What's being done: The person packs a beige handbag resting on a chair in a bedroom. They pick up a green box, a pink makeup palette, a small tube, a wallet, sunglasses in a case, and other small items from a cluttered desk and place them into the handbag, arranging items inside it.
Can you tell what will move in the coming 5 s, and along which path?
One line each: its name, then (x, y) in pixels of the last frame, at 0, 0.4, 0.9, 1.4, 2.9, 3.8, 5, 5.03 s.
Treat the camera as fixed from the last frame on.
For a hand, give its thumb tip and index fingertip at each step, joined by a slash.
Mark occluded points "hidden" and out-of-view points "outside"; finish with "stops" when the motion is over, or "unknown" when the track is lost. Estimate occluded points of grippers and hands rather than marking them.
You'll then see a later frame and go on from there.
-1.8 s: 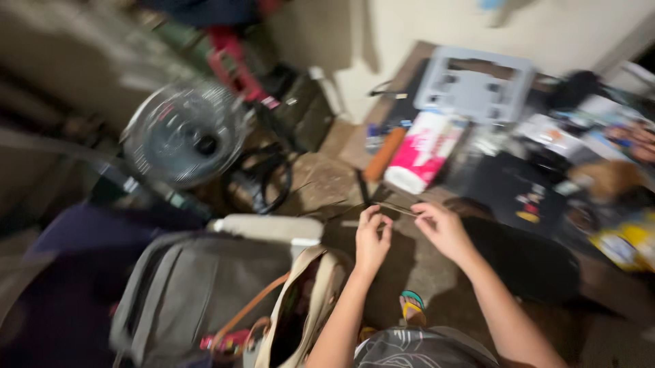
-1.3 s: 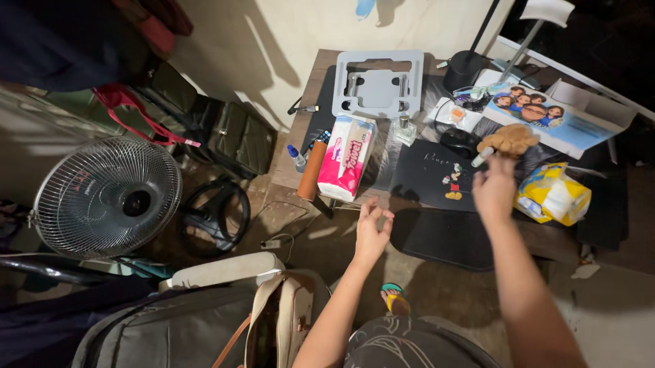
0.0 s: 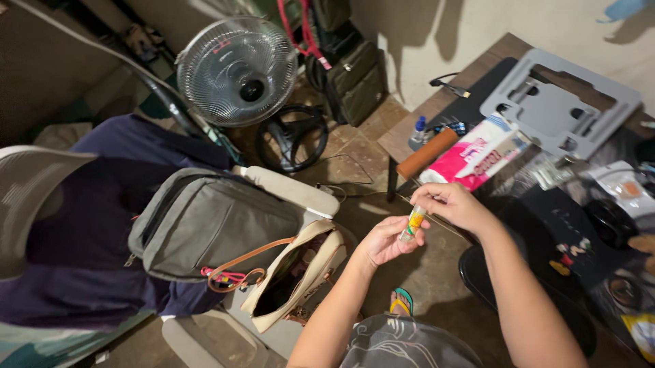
small white and yellow tube: (414, 221) (364, 212) (294, 238) (281, 257) hidden hidden hidden hidden
small clear bottle with blue cap: (418, 134) (418, 134) (418, 134) hidden hidden (403, 131) (271, 230) (278, 233)
beige handbag with brown handles: (295, 274) (295, 274) (290, 260) (292, 255) (293, 250) (269, 261) (283, 260) (284, 259)
left hand: (405, 217)/(426, 224) (352, 206)/(382, 208) (291, 271)/(294, 269) (297, 281)/(291, 272) (296, 280)/(286, 268) (365, 192)/(359, 169) (277, 250)/(281, 253) (281, 254)/(285, 255)
right hand: (419, 202)/(414, 203) (359, 190)/(356, 193) (298, 231)/(296, 225) (283, 259)/(279, 254) (277, 256)/(274, 249) (409, 127)/(411, 105) (282, 222)/(278, 215) (286, 225)/(282, 218)

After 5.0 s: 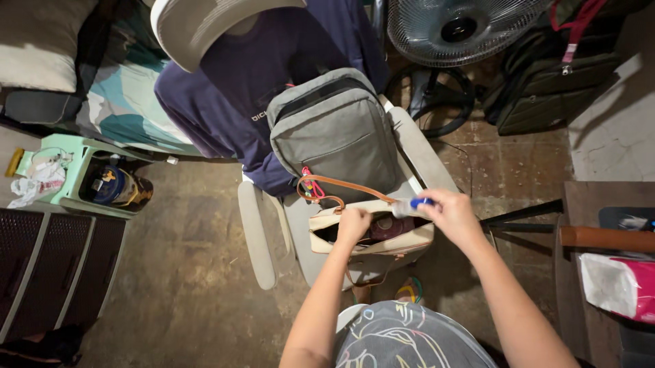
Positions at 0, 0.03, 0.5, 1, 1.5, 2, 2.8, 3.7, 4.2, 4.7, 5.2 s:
small clear bottle with blue cap: (408, 208) (408, 214) (400, 215) (381, 212) hidden hidden hidden hidden hidden hidden hidden
beige handbag with brown handles: (372, 229) (372, 228) (371, 223) (372, 224) (372, 225) (373, 228) (376, 226) (370, 224) (356, 223) stops
left hand: (368, 214)/(368, 218) (367, 219)/(368, 221) (373, 233)/(376, 226) (366, 233)/(366, 220) (364, 242)/(363, 230) (347, 240)/(348, 221) (350, 234)/(347, 220) (368, 231)/(363, 229) (480, 280)/(497, 264) (513, 304)/(529, 291) (621, 355)/(653, 316)
right hand: (420, 208)/(421, 198) (418, 212)/(418, 202) (405, 221)/(405, 213) (388, 217)/(387, 210) (369, 218)/(369, 213) (362, 223)/(358, 217) (357, 224)/(354, 222) (376, 232)/(372, 220) (521, 305)/(533, 293) (651, 345)/outside (653, 343)/outside

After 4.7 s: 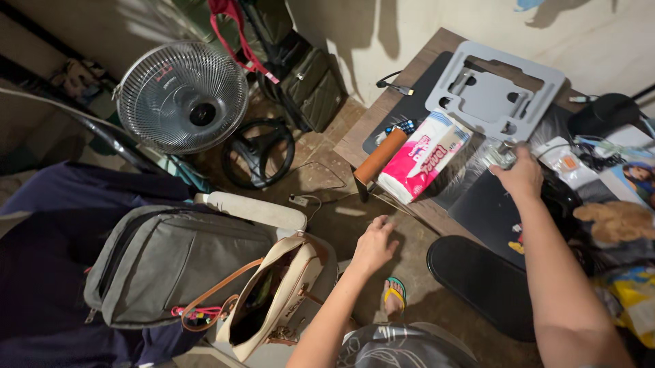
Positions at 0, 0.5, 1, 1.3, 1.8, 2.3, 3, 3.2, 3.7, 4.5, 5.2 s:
glass perfume bottle: (500, 154) (452, 185) (296, 241) (241, 265) (228, 290) (262, 285) (285, 297) hidden hidden hidden hidden
yellow and white wipes pack: (635, 302) (635, 302) (635, 302) (635, 302) (635, 302) (635, 302) (635, 302) (635, 302) (635, 302) (635, 302) (613, 240)
beige handbag with brown handles: (271, 296) (271, 296) (271, 296) (271, 296) (273, 291) (299, 274) (290, 277) (289, 276) (285, 279) (253, 311) (253, 311)
left hand: (395, 244)/(393, 225) (437, 230)/(418, 190) (287, 236)/(309, 212) (246, 252)/(269, 226) (259, 274)/(271, 278) (307, 303)/(304, 300) (309, 304)/(304, 299) (309, 304)/(303, 300) (307, 306)/(306, 302) (390, 254)/(399, 251) (491, 248)/(504, 246)
right hand: (492, 167)/(515, 151) (455, 191)/(463, 179) (312, 216)/(305, 195) (252, 237)/(241, 216) (260, 274)/(249, 261) (291, 275)/(279, 267) (304, 283)/(300, 283) (305, 285)/(304, 285) (305, 283)/(310, 281) (428, 241)/(430, 229) (610, 261)/(611, 248)

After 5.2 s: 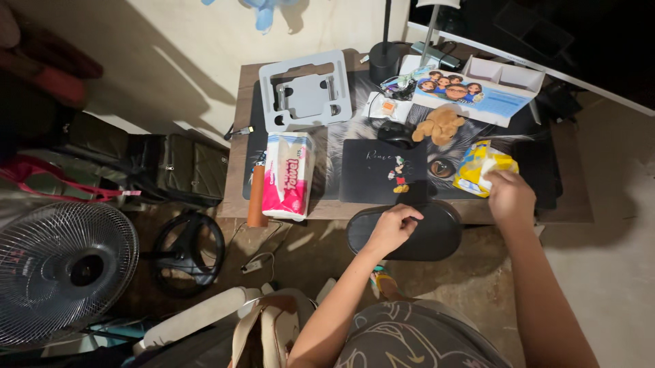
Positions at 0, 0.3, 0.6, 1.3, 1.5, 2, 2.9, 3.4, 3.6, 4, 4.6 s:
brown leather glasses case: (257, 196) (257, 196) (257, 196) (280, 210) (274, 212) (303, 215) (292, 241) (283, 257) (280, 269) (259, 291) (242, 308)
blue mirrored sunglasses: hidden hidden hidden hidden hidden hidden hidden (280, 259) (278, 271) (250, 295) (248, 298)
yellow and white wipes pack: (484, 170) (485, 171) (476, 181) (497, 226) (497, 226) (497, 226) (497, 226) (497, 226) hidden hidden hidden
left hand: (413, 224)/(419, 217) (434, 217)/(438, 196) (406, 224)/(409, 208) (283, 240)/(266, 230) (277, 237)/(261, 232) (281, 254)/(277, 229) (299, 247)/(288, 232) (258, 271)/(266, 257) (259, 280)/(266, 270) (239, 305)/(241, 287) (222, 322)/(217, 297)
right hand: (495, 185)/(488, 176) (481, 189)/(488, 173) (462, 191)/(464, 185) (330, 244)/(324, 233) (340, 242)/(334, 232) (320, 228)/(310, 213) (305, 256)/(298, 224) (304, 232)/(294, 229) (277, 273)/(270, 271) (258, 305)/(262, 298) (245, 301)/(247, 296)

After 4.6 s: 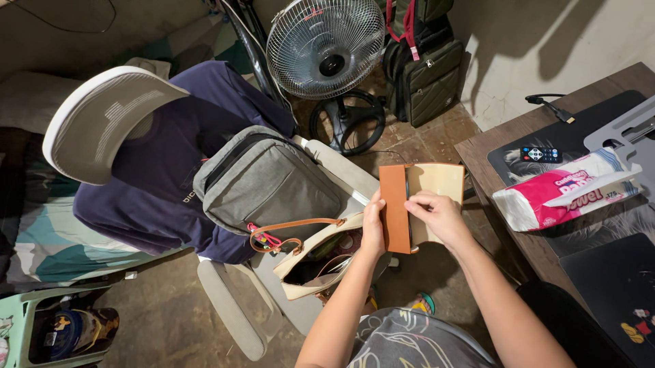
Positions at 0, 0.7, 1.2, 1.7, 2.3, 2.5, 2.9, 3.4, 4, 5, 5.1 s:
brown leather glasses case: (401, 209) (390, 199) (391, 199) (381, 195) (368, 196) (338, 222) (339, 242) (351, 247) (327, 252) hidden hidden
beige handbag with brown handles: (323, 258) (323, 258) (323, 258) (323, 258) (323, 258) (331, 252) (338, 248) (339, 247) (337, 248) (322, 247) (313, 251)
left hand: (382, 200)/(393, 181) (372, 193)/(382, 173) (373, 194)/(383, 173) (365, 186)/(376, 177) (345, 200)/(352, 186) (346, 267)/(344, 264) (350, 286)/(346, 278) (352, 284)/(354, 284) (333, 289)/(326, 285) (323, 277)/(321, 272) (324, 268)/(325, 259)
right hand: (407, 207)/(407, 205) (418, 191)/(414, 188) (411, 189)/(404, 189) (454, 189)/(452, 180) (371, 213)/(372, 194) (356, 232)/(347, 212) (354, 236)/(347, 230) (364, 235)/(358, 231) (341, 251)/(339, 249) (322, 262)/(320, 256) (328, 254)/(324, 250)

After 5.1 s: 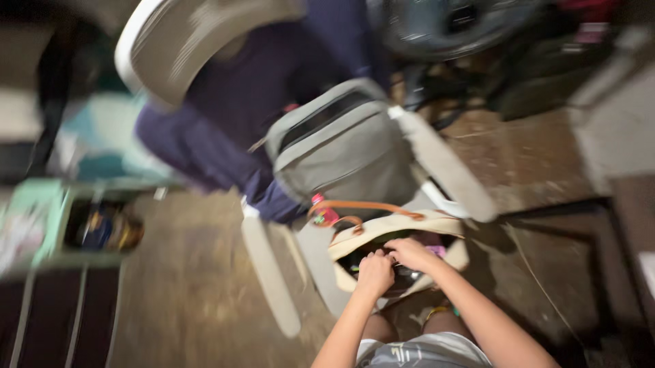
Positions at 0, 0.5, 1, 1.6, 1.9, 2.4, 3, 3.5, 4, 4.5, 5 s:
beige handbag with brown handles: (397, 254) outside stops
left hand: (391, 269)/(392, 258) outside outside outside outside outside outside outside outside outside outside
right hand: (393, 252)/(387, 245) outside outside outside outside outside outside outside outside outside outside

